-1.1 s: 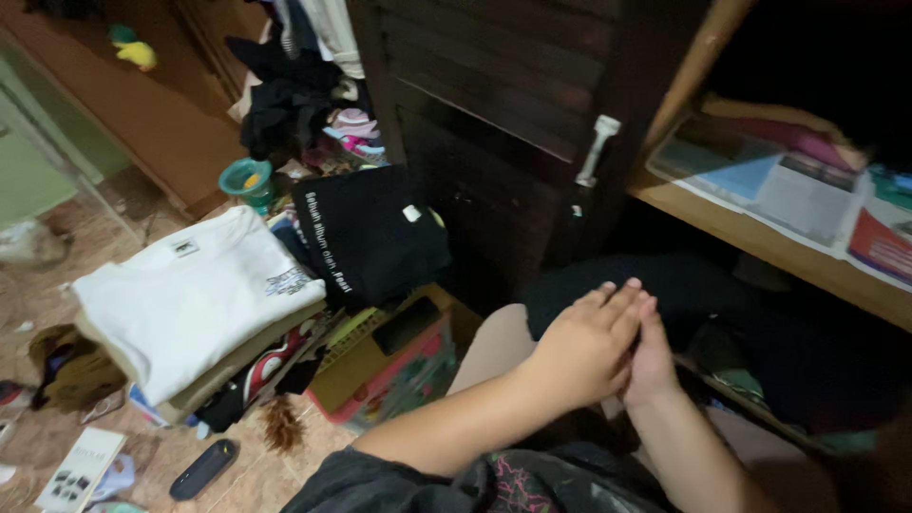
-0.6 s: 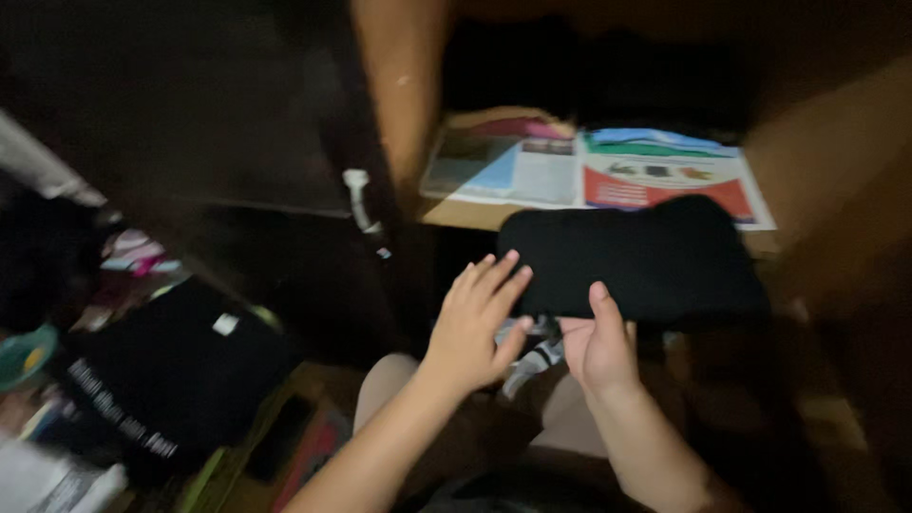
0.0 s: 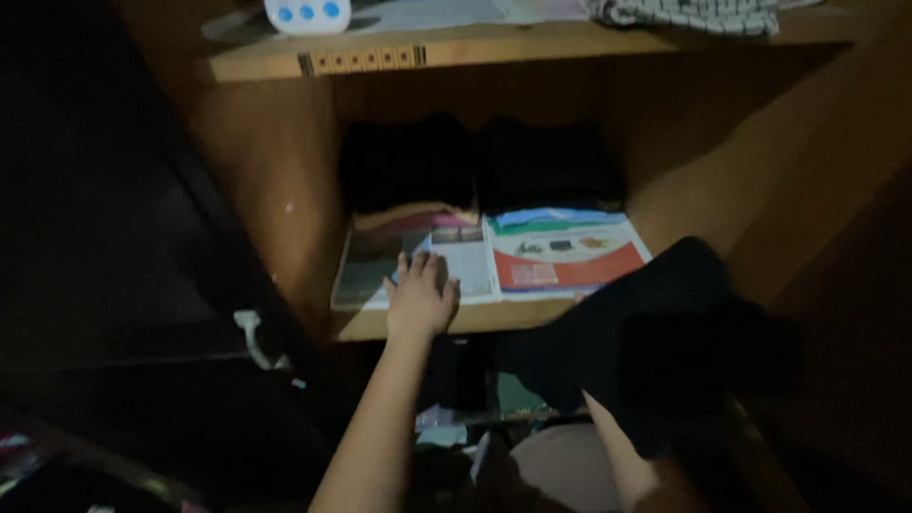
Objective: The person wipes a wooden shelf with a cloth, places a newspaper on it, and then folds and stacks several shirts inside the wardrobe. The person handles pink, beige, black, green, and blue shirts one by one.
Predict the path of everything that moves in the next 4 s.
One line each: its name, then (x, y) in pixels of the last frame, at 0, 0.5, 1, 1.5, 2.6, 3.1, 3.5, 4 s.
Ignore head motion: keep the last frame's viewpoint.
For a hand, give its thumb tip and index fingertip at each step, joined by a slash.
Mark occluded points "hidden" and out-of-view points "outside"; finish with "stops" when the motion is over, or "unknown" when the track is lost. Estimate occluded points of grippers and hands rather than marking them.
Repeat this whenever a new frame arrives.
plain black folded shirt: (641, 339) (544, 160) (546, 154) (552, 154) (526, 160) (526, 160) hidden hidden
left hand: (454, 280)/(433, 253) (455, 279)/(435, 263) (455, 279)/(436, 261) (456, 279)/(436, 261) (452, 274)/(438, 263) (377, 435)/(374, 416) outside outside
right hand: (591, 288)/(601, 274) (568, 188)/(562, 154) (574, 171)/(568, 144) (512, 191)/(531, 145) (516, 291)/(524, 263) (430, 489)/(429, 441) outside outside

